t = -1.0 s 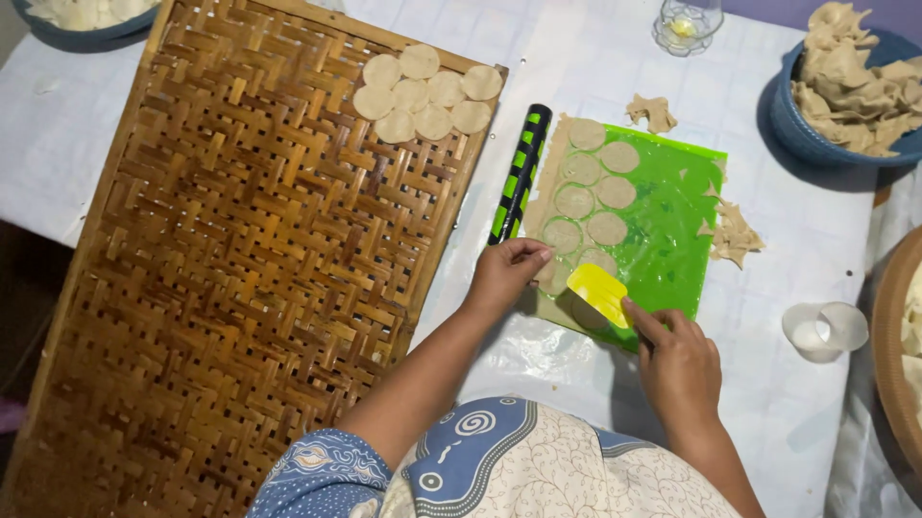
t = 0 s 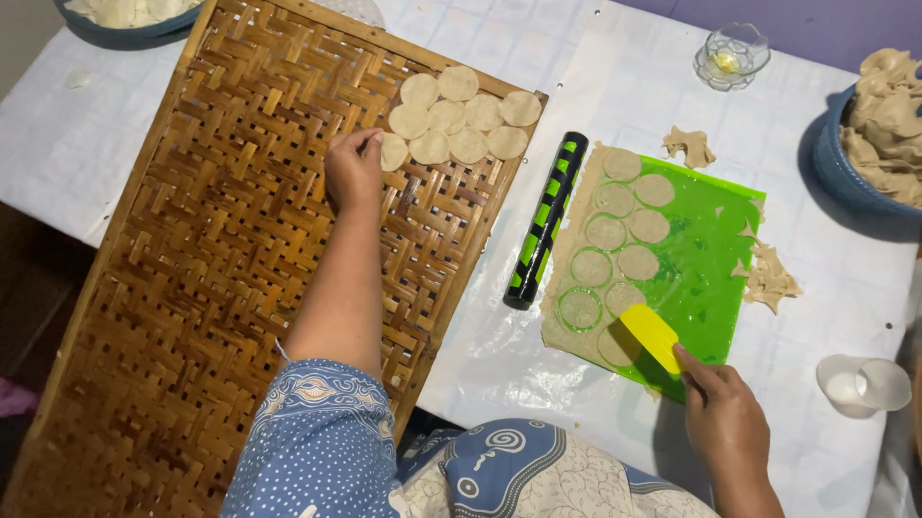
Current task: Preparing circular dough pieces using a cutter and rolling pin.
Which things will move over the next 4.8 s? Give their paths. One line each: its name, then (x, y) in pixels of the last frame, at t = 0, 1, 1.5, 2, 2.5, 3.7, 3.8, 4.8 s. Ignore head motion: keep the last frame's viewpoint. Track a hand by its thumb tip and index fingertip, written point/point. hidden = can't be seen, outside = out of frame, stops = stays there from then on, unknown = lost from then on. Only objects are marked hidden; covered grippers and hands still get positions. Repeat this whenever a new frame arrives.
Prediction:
yellow spatula: (653, 337) (658, 294) (638, 290) (587, 305) (600, 317) (669, 282) (663, 276) (668, 253)
dough circle: (637, 262) (634, 267) (614, 266) (541, 267) (502, 174) (491, 182) stops
left hand: (377, 142)/(380, 138) (468, 228)/(457, 189) (547, 251)/(569, 269) (540, 254)/(538, 246) (491, 167)/(493, 167) (458, 165)/(452, 155) (459, 166)/(451, 153) (533, 250)/(545, 243)
right hand: (692, 385)/(679, 355) (699, 339)/(674, 310) (664, 331)/(662, 303) (628, 351)/(611, 323) (640, 364)/(627, 332) (700, 320)/(683, 297) (698, 315)/(680, 292) (686, 296)/(689, 266)

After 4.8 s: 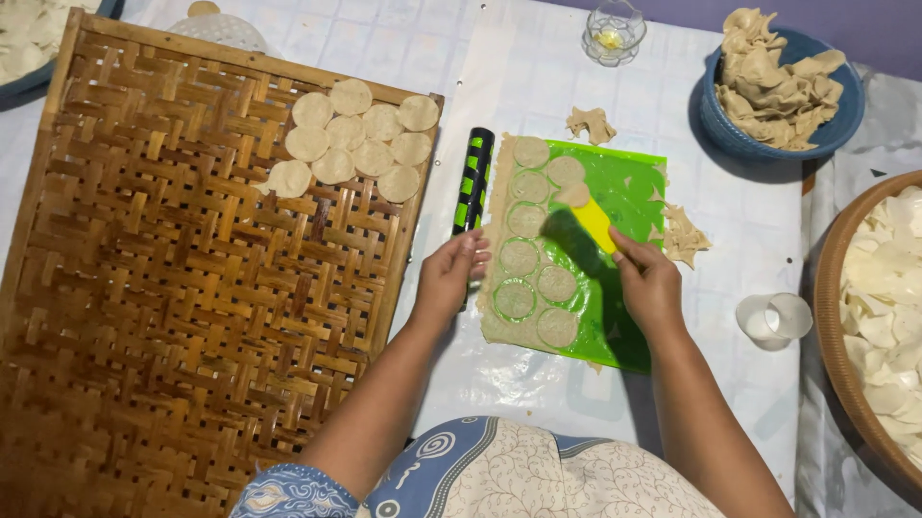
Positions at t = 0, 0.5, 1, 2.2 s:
yellow spatula: (594, 223) (533, 279) (540, 292) (609, 197)
dough circle: (572, 194) (488, 264) (403, 191) (369, 190)
left hand: (465, 241)/(478, 232) (487, 252)/(483, 246) (392, 190)/(389, 181) (341, 186)/(340, 185)
right hand: (617, 261)/(615, 232) (579, 309)/(558, 290) (583, 327)/(564, 304) (638, 218)/(624, 209)

